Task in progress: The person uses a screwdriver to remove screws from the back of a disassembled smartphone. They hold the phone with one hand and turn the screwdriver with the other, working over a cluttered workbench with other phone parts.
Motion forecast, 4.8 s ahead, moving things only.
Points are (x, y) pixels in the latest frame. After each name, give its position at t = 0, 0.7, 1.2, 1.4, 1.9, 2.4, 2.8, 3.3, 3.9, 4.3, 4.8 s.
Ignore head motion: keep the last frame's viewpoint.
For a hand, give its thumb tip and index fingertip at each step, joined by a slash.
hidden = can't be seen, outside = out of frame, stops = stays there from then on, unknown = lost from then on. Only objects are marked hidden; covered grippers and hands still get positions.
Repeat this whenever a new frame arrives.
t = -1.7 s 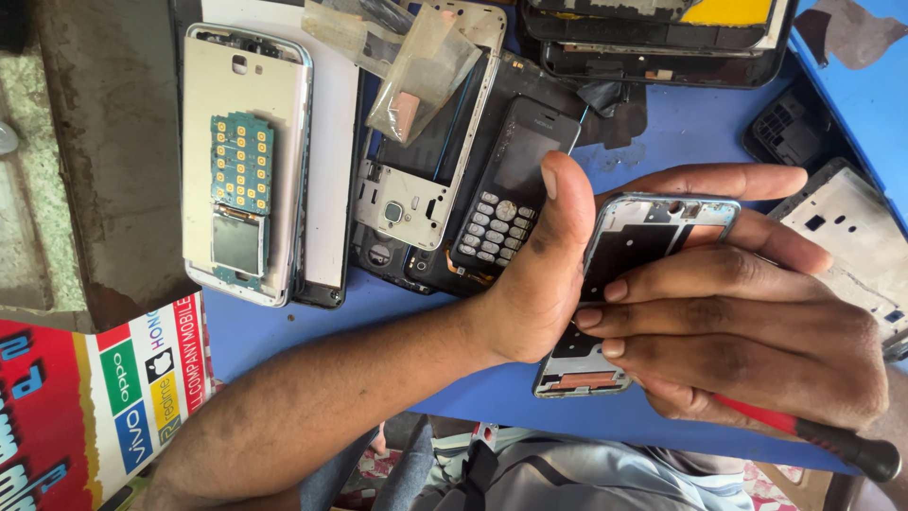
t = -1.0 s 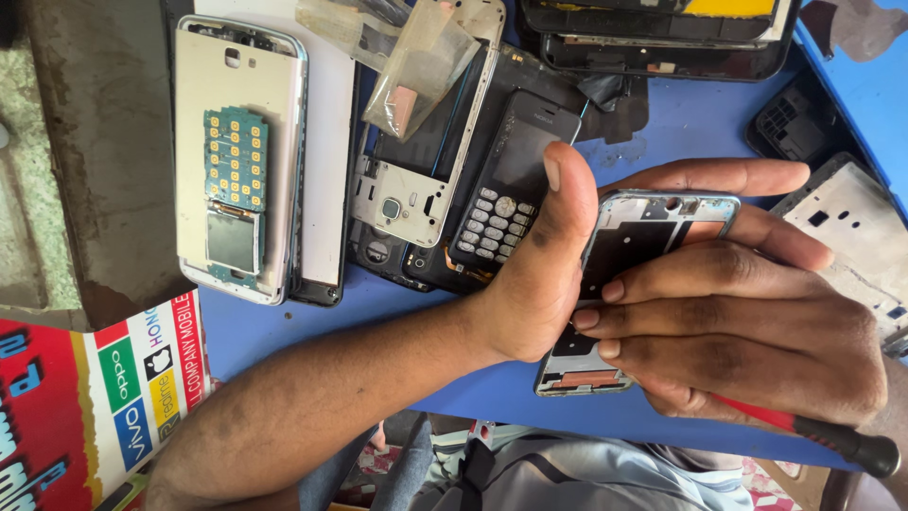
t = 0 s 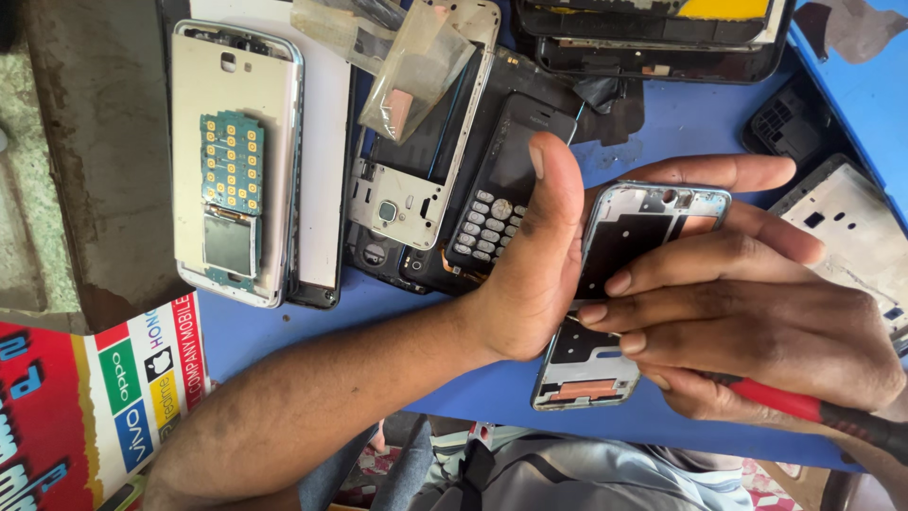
light blue smartphone midframe: (624, 287) (625, 286) (619, 284) (619, 284) (622, 287) (621, 287) (623, 288) (621, 290) (616, 299) (604, 300) (601, 301)
red and black screwdriver: (766, 396) (767, 397) (764, 410) (760, 413) (766, 392) (764, 410) (765, 411) (763, 412) (755, 410) (775, 406) (741, 400)
left hand: (520, 153)/(760, 183) (496, 147)/(758, 194) (516, 146)/(777, 172) (512, 155)/(765, 177) (507, 116)/(789, 208) (518, 145)/(780, 177) (527, 147)/(779, 183) (533, 159)/(765, 193) (551, 164)/(762, 211) (567, 166)/(755, 224) (575, 164)/(754, 226)
right hand: (574, 240)/(524, 210) (699, 353)/(664, 331) (699, 319)/(650, 315) (686, 367)/(636, 335) (674, 364)/(669, 342) (800, 227)/(860, 199) (718, 225)/(784, 219) (710, 229)/(768, 245) (784, 235)/(863, 268) (809, 266)/(850, 251) (648, 339)/(621, 314)

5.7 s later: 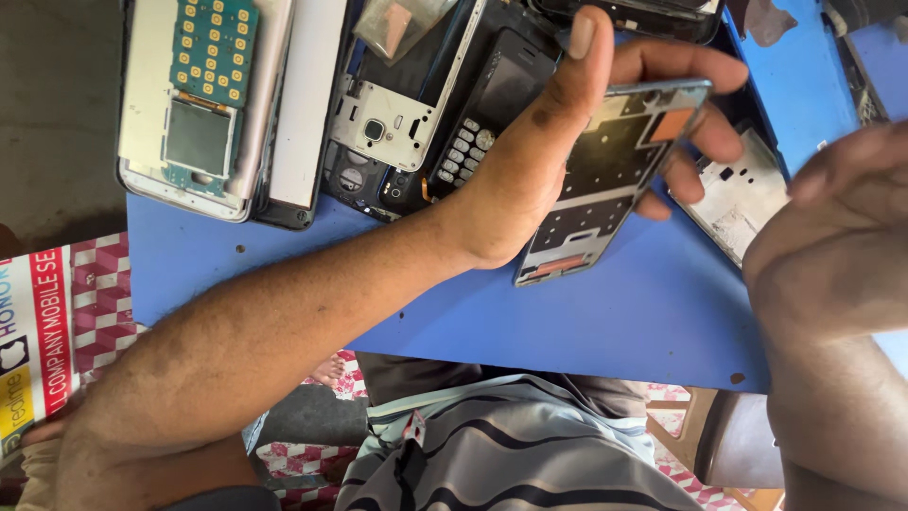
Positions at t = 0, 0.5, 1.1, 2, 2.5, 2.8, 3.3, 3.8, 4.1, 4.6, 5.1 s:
light blue smartphone midframe: (610, 182) (589, 159) (598, 122) (635, 162) (657, 173) (661, 163) (656, 164) (655, 167) (655, 166) (669, 163) (659, 197)
red and black screwdriver: (731, 244) (752, 199) (696, 194) (900, 323) (729, 360) (723, 362) (714, 365) (705, 369) (712, 368) (722, 367) (732, 366)
left hand: (574, 49)/(721, 93) (561, 74)/(614, 50) (456, 116)/(715, 27) outside/(737, 74) (576, 26)/(765, 87) (589, 18)/(758, 95) (587, 10)/(759, 94) (571, 19)/(758, 90) (574, 0)/(769, 87) (593, 6)/(768, 97) (603, 87)/(730, 153)
right hand: (759, 184)/(762, 146) (655, 181)/(723, 121) (604, 194)/(661, 165) outside/(824, 238) (626, 297)/(666, 268) (610, 310)/(649, 280) (597, 319)/(639, 288) (598, 278)/(633, 258) (590, 322)/(622, 282) (598, 294)/(633, 270) (618, 289)/(648, 265)

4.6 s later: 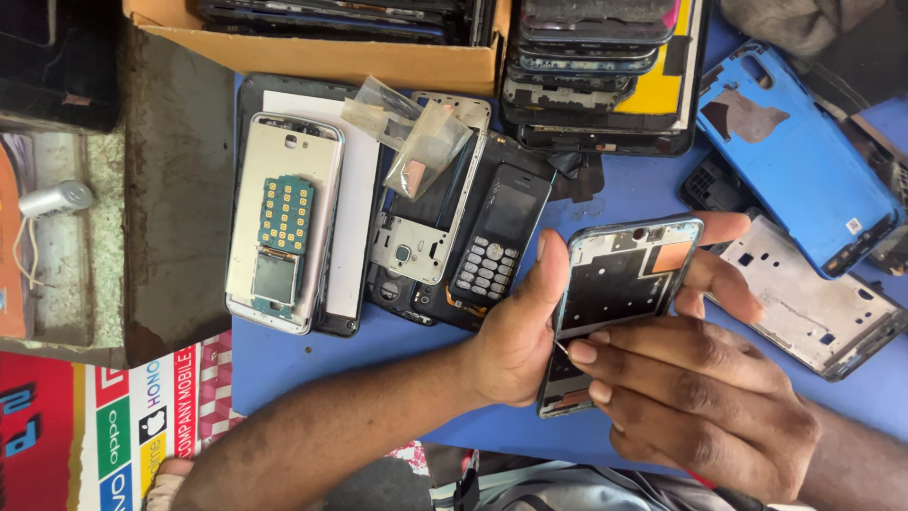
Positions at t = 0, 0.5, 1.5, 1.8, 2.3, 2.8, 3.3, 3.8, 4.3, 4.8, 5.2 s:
light blue smartphone midframe: (616, 312) (632, 323) (288, 314) (494, 291) (504, 314) (523, 344) (534, 343) (536, 393) (535, 397) (524, 413) (524, 411)
red and black screwdriver: (700, 479) (712, 478) (749, 465) (764, 460) (831, 391) (835, 376) outside (698, 460) (692, 472) outside (681, 497)
left hand: (525, 234)/(710, 243) (561, 255)/(704, 274) (394, 216)/(508, 195) (359, 219)/(572, 189) (413, 250)/(595, 213) (456, 280)/(608, 242) (457, 254)/(609, 237) (433, 376)/(611, 255) (479, 363)/(617, 290) (436, 389)/(630, 332) (430, 389)/(620, 331)
right hand: (593, 403)/(612, 388) (612, 398)/(625, 383) (377, 417)/(361, 414) (698, 444)/(677, 308) outside/(740, 364) (829, 379)/(751, 330) (671, 486)/(675, 424) (625, 450)/(618, 428) (606, 462)/(593, 434) (591, 483)/(604, 458) (592, 465)/(585, 443)

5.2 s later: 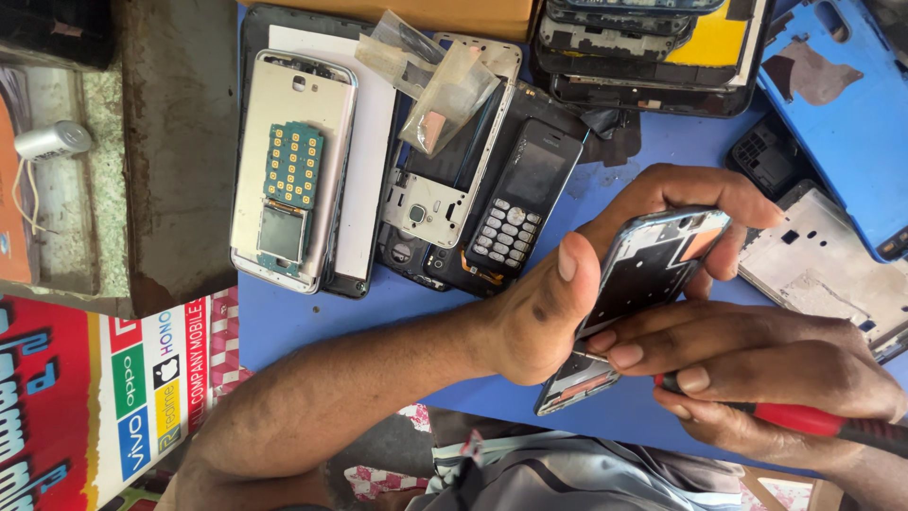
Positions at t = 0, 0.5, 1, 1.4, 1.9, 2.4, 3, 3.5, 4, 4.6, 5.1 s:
light blue smartphone midframe: (630, 302) (623, 298) (612, 300) (613, 302) (636, 298) (638, 287) (648, 266) (647, 269) (641, 267) (632, 265) (630, 261)
red and black screwdriver: (766, 413) (754, 427) (742, 418) (747, 409) (777, 370) (762, 406) (724, 433) (720, 428) (713, 422) (725, 401) (724, 396)
left hand: (549, 259)/(728, 233) (560, 249)/(728, 231) (569, 234)/(711, 229) (578, 217)/(719, 230) (611, 201)/(726, 207) (609, 186)/(715, 170) (583, 205)/(712, 172) (598, 197)/(720, 161) (603, 194)/(730, 161) (584, 201)/(714, 170) (573, 208)/(706, 188)
right hand: (661, 385)/(660, 359) (662, 415)/(677, 379) (642, 384)/(656, 364) (655, 370)/(663, 343) (724, 405)/(694, 340) (682, 385)/(671, 342) (629, 363)/(637, 349) (620, 374)/(623, 352) (613, 389)/(612, 347) (634, 379)/(634, 343) (626, 368)/(631, 343)

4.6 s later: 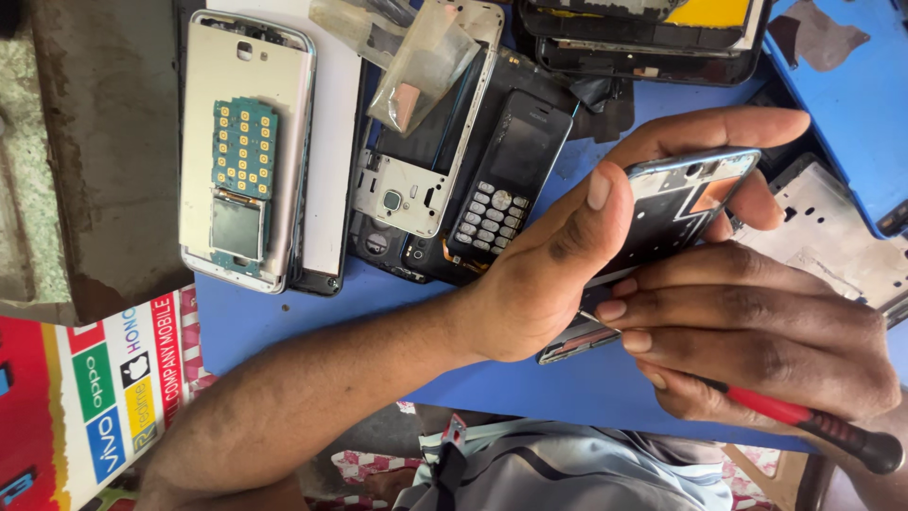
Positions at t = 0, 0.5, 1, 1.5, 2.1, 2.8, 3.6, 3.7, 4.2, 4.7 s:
light blue smartphone midframe: (645, 250) (643, 245) (640, 246) (631, 241) hidden hidden (630, 234) (630, 233) (622, 235) (624, 242)
red and black screwdriver: (745, 397) (744, 394) (735, 377) (711, 371) (741, 342) (728, 362) (733, 351) (728, 351) (715, 346) (712, 360)
left hand: (596, 178)/(739, 135) (581, 186)/(728, 156) (579, 167)/(718, 155) (576, 148)/(714, 162) unknown
right hand: (641, 372)/(642, 334) (633, 361)/(639, 335) (632, 352)/(634, 324) (609, 328)/(607, 316) (645, 319)/(649, 298) (627, 333)/(631, 313) (625, 329)/(623, 304) (620, 328)/(622, 301) (623, 309)/(624, 300) (617, 333)/(610, 312)

